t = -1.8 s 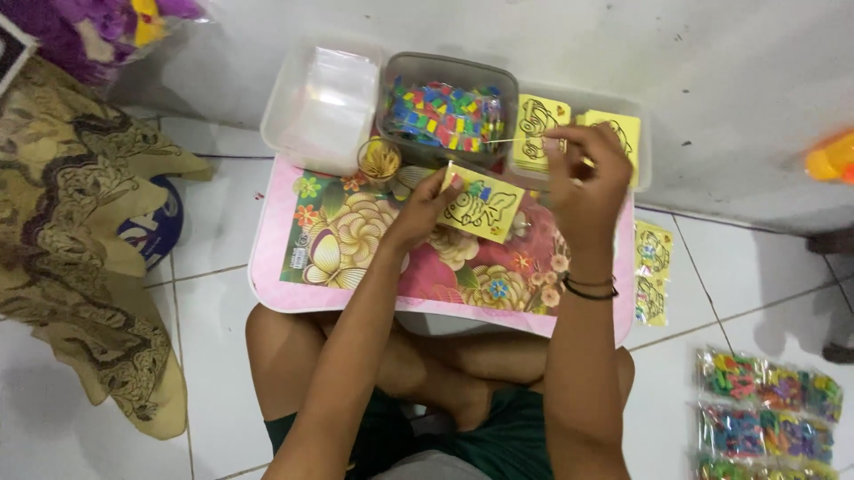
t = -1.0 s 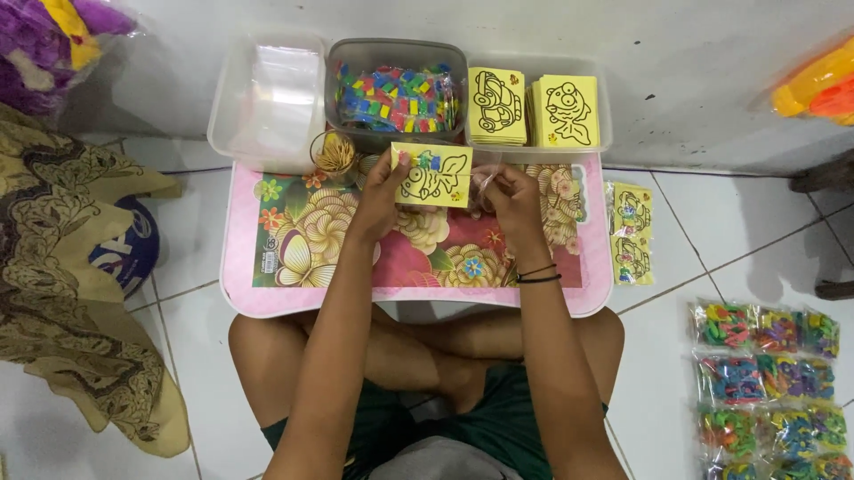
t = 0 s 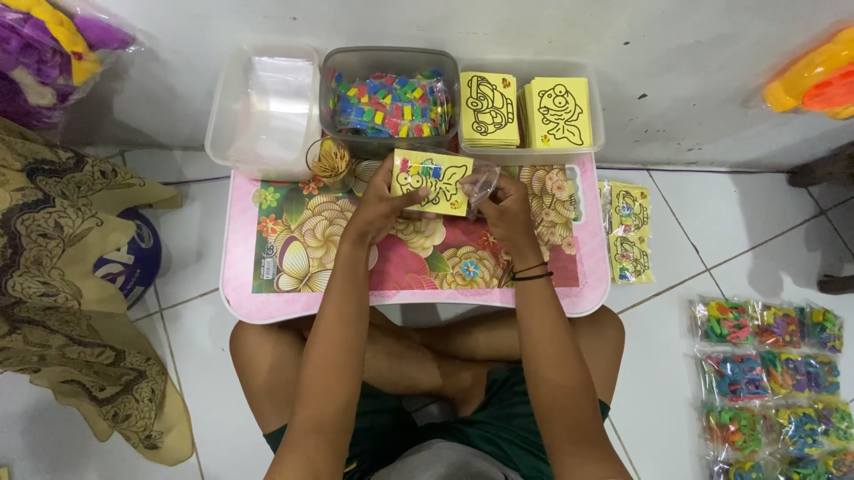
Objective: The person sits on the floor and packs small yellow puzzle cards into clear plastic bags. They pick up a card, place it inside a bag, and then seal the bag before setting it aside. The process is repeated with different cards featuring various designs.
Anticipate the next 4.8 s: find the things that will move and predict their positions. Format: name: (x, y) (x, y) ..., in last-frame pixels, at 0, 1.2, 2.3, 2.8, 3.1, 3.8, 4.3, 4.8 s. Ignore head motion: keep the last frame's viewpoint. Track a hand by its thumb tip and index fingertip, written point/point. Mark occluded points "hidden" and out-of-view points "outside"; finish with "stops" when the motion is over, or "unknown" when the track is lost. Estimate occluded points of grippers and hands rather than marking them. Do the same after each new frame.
right hand: (465, 186)/(464, 178) (472, 176)/(460, 172) (455, 194)/(454, 169) (445, 198)/(446, 174) (447, 195)/(442, 163) (445, 194)/(446, 162) stops

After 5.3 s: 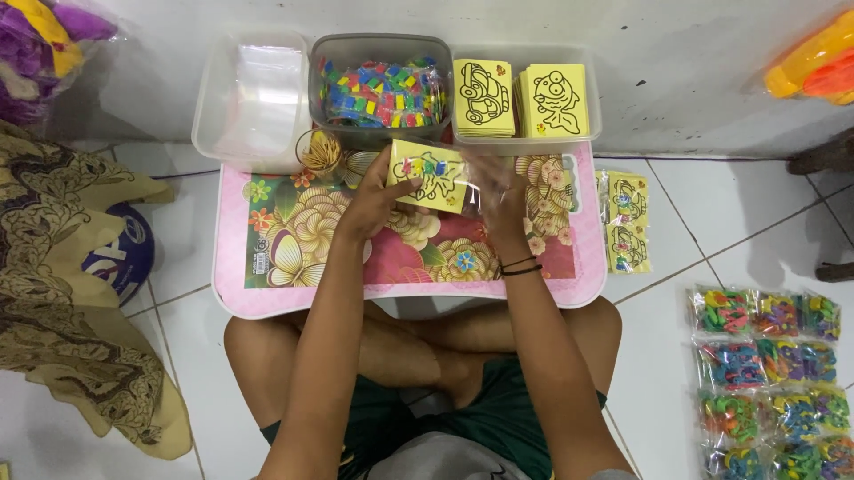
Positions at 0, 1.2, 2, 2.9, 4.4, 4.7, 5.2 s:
bagged yellow fish card with colored packets: (428, 176) (442, 189) (434, 179) (434, 181) (442, 199) stops
left hand: (419, 186)/(410, 147) (422, 183)/(422, 162) (415, 172)/(411, 154) (407, 164)/(415, 154) (416, 170)/(423, 142) (415, 166)/(415, 144) (413, 174)/(420, 159)
right hand: (463, 171)/(462, 150) (474, 170)/(513, 127) (455, 184)/(480, 136) (453, 187)/(470, 147) (463, 177)/(461, 172) (462, 176)/(460, 169) (470, 168)/(485, 139)

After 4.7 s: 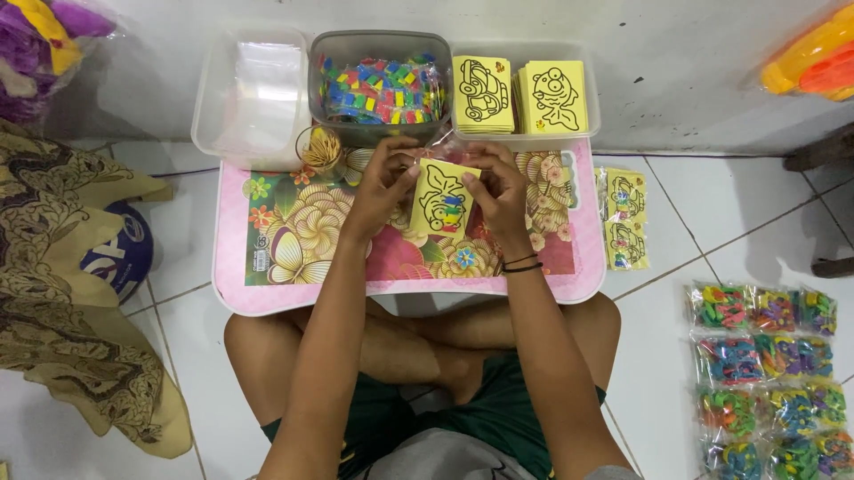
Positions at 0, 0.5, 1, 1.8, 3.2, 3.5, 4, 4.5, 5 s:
bagged yellow fish card with colored packets: (443, 199) (441, 198) (444, 198) (440, 200) (455, 187) (528, 188) (674, 205) (635, 241) (638, 238)
left hand: (416, 163)/(416, 141) (413, 170)/(420, 156) (421, 175)/(423, 153) (413, 166)/(415, 156) (414, 162)/(419, 179) (407, 161)/(415, 176) (398, 162)/(407, 168) (398, 160)/(406, 167) (404, 156)/(412, 165)
right hand: (463, 173)/(461, 166) (471, 165)/(486, 136) (458, 176)/(464, 137) (467, 169)/(468, 169) (476, 170)/(479, 166) (548, 172)/(545, 163) (692, 207)/(695, 187) (657, 239)/(650, 227) (654, 240)/(651, 232)

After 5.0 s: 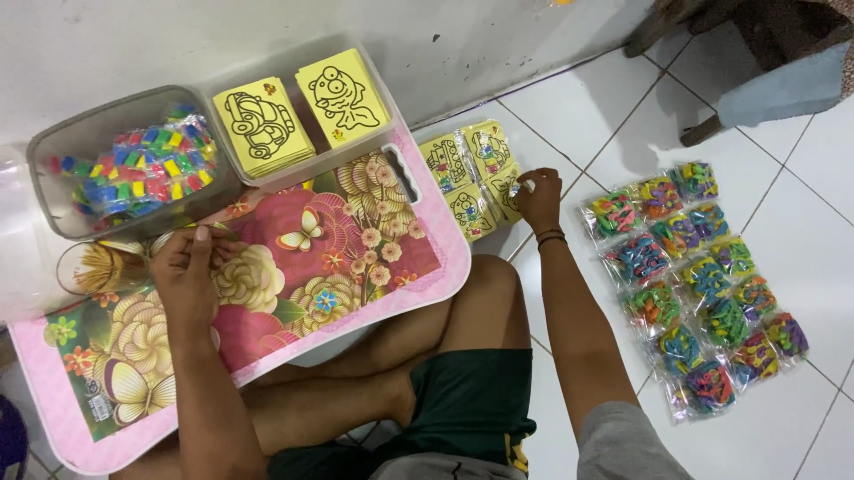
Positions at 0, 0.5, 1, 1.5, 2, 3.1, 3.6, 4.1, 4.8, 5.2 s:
clear plastic bag: hidden hidden hidden outside outside (225, 253) (250, 253) (242, 255) (245, 257) (251, 253)
left hand: (202, 230)/(220, 234) (211, 220)/(221, 220) (216, 248)/(222, 236) (263, 239)/(252, 210) (246, 228)/(240, 198) (152, 227)/(238, 230) (222, 247)/(227, 245) (214, 257)/(224, 251) (233, 261)/(232, 255) (231, 253)/(230, 252)
right hand: (524, 190)/(518, 183) (460, 136)/(458, 114) (115, 249)/(75, 229) (54, 271)/(47, 252) outside (252, 248)/(243, 275) (319, 177)/(293, 145) (260, 230)/(260, 174) (261, 236)/(262, 187) (276, 199)/(281, 175)

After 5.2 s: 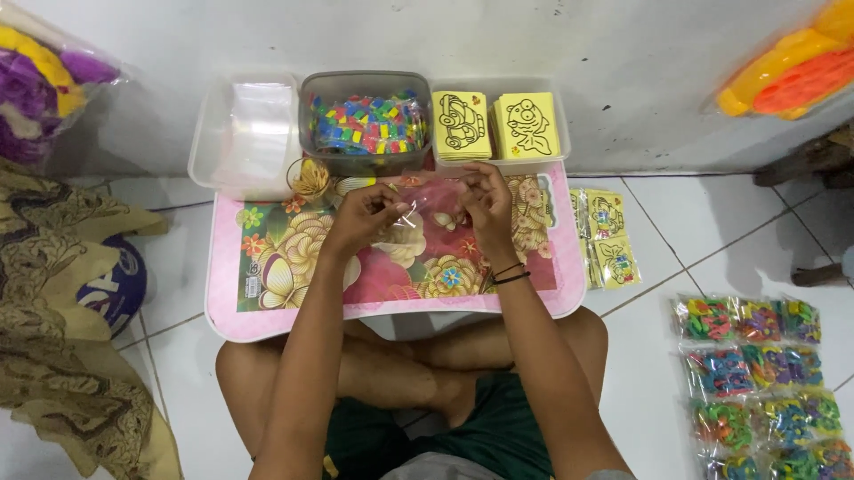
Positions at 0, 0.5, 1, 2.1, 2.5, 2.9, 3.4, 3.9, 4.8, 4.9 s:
clear plastic bag: (419, 216) (406, 218) (415, 214) (411, 224) (407, 227) (409, 223) (406, 227) (406, 229) (405, 218) (405, 216)
yellow fish picture card: (530, 125) (529, 123) (530, 124) (491, 164) (490, 167) (471, 174) (452, 189) (433, 217) (440, 207) (436, 204)
right hand: (459, 182)/(465, 166) (518, 139)/(540, 125) (519, 148)/(529, 137) (496, 185)/(530, 153) (496, 184)/(526, 161) (476, 188)/(496, 173) (466, 198)/(480, 164) (449, 210)/(450, 191) (468, 210)/(458, 207) (465, 213)/(456, 192)

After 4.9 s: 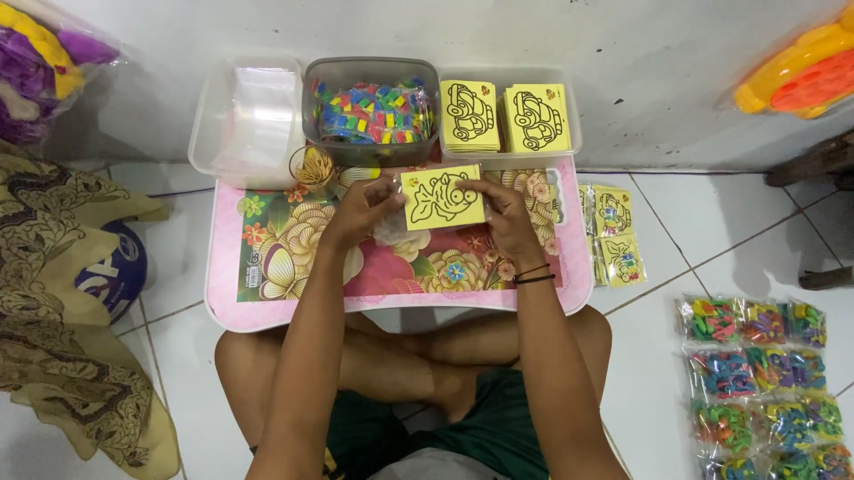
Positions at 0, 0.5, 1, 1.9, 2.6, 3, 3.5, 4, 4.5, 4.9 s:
clear plastic bag: (411, 209) (428, 198) (425, 199) (427, 192) (428, 192) (429, 191) (419, 190) (410, 191) (401, 189) (400, 189)
yellow fish picture card: (443, 197) (440, 193) (430, 195) (414, 192) (414, 191) (414, 191) (406, 191) (396, 191) stops
left hand: (406, 201)/(406, 205) (404, 194)/(403, 203) (405, 193)/(408, 190) (402, 198)/(403, 191) (400, 196)/(402, 186) (398, 197)/(401, 189) (387, 193)/(392, 185) (381, 184)/(385, 184) (377, 185)/(384, 183) (375, 185)/(382, 175)
right hand: (472, 208)/(463, 185) (465, 192)/(477, 169) (462, 197)/(468, 172) (463, 192)/(458, 185) (468, 193)/(461, 189) (473, 190)/(462, 188) (486, 177)/(486, 172) (449, 154)/(446, 153) (374, 132)/(371, 126) (368, 125)/(366, 125)

